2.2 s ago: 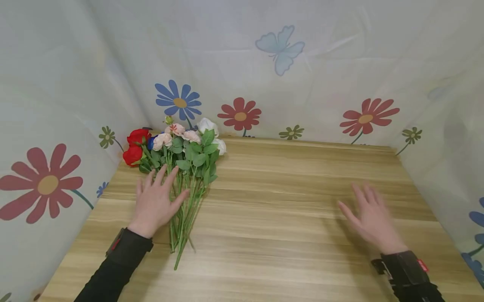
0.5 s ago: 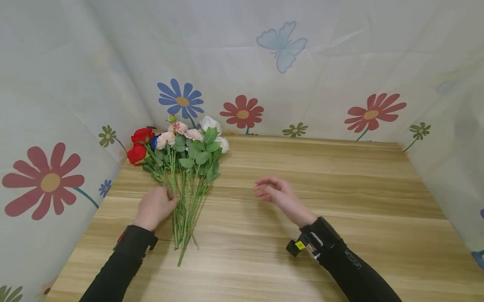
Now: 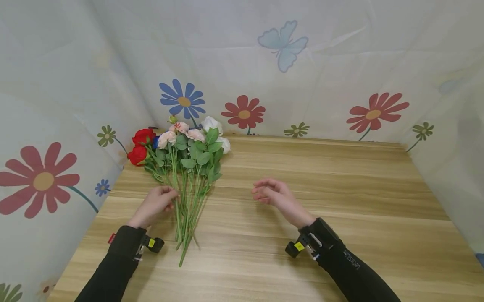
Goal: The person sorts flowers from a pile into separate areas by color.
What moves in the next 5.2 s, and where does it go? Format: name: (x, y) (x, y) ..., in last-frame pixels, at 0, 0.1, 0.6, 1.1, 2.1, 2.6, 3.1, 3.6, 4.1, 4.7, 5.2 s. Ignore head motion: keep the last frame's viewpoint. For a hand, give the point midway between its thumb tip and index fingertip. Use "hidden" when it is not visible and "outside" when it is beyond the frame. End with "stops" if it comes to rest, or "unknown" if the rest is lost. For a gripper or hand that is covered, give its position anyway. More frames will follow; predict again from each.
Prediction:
pink rose spray with bud: (174, 159) (174, 159) (174, 155) (172, 146) (238, 150) (261, 155) (267, 158) (275, 162) (285, 168) (312, 175) (346, 175)
left hand: (185, 193) (186, 191) (188, 187) (190, 185) (243, 198) (260, 206) (266, 209) (255, 200) (247, 192) (247, 185) (253, 183)
right hand: (260, 186) (259, 187) (261, 187) (261, 188) (258, 178) (258, 182) (261, 185) (269, 188) (282, 194) (312, 201) (345, 202)

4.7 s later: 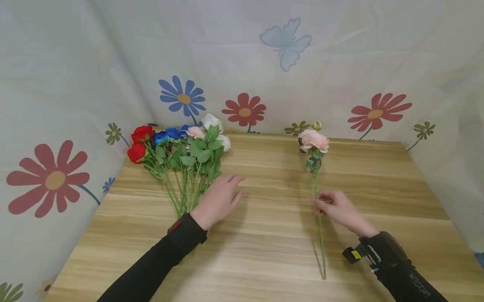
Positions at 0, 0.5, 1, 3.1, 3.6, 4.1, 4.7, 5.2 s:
pink rose spray with bud: (314, 173) (348, 173) (377, 176) hidden (387, 182) stops
left hand: (248, 183) (254, 181) (255, 182) (254, 183) (254, 184) (251, 183) (238, 179) (221, 179)
right hand: (313, 200) (346, 201) (378, 201) unknown

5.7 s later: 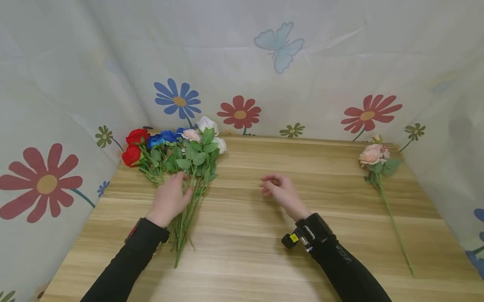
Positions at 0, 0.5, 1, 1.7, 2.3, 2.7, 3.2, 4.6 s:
red rose: (150, 174) (150, 174) (150, 174) (151, 175) (149, 175) (148, 172) (148, 160) (212, 143)
left hand: (196, 183) (185, 186) (170, 196) (175, 202) (173, 195) (170, 190) (173, 182) (232, 173)
right hand: (266, 180) (250, 184) (242, 190) (239, 193) (238, 194) (240, 194) (244, 193) (255, 192)

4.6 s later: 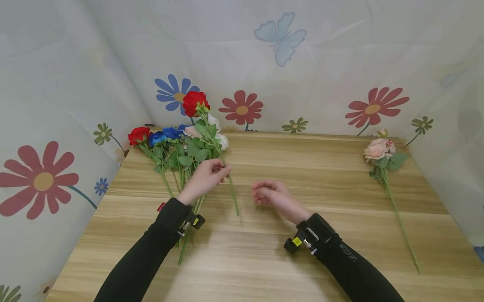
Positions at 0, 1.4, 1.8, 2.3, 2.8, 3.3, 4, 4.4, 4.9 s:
red rose: (213, 140) (232, 148) (237, 149) (252, 154) (272, 156) (302, 162) (330, 167) (331, 169) (340, 171)
left hand: (234, 170) (253, 175) (254, 173) (244, 170) (225, 170) (219, 172) (219, 174) unknown
right hand: (258, 189) (249, 197) (252, 197) (265, 198) (284, 200) (313, 204) (339, 206) (343, 206) (340, 193)

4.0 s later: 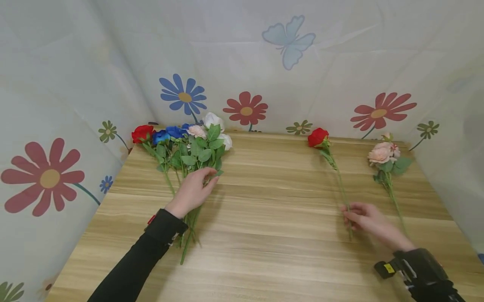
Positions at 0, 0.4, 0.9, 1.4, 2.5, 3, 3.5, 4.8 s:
red rose: (335, 169) (336, 172) (345, 174) stops
right hand: (342, 210) (346, 209) (344, 196) (348, 198) (332, 181) (291, 174) (256, 178) (243, 185)

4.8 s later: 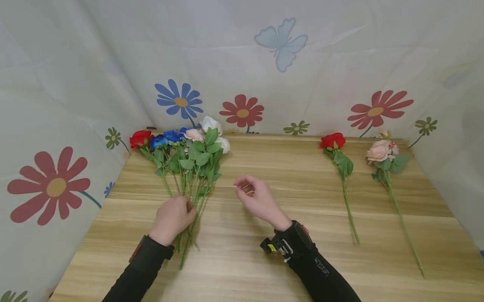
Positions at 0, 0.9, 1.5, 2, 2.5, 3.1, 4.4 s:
single white rose: (209, 179) (220, 185) (220, 184) (220, 184) (222, 183) (232, 163) (243, 145)
white rose spray with leaves: (203, 155) (215, 156) stops
left hand: (198, 210) (198, 208) (201, 205) (211, 219) (217, 215) (232, 197) (252, 180)
right hand: (240, 188) (240, 188) (238, 192) (240, 189) (244, 187) (261, 182) (254, 197)

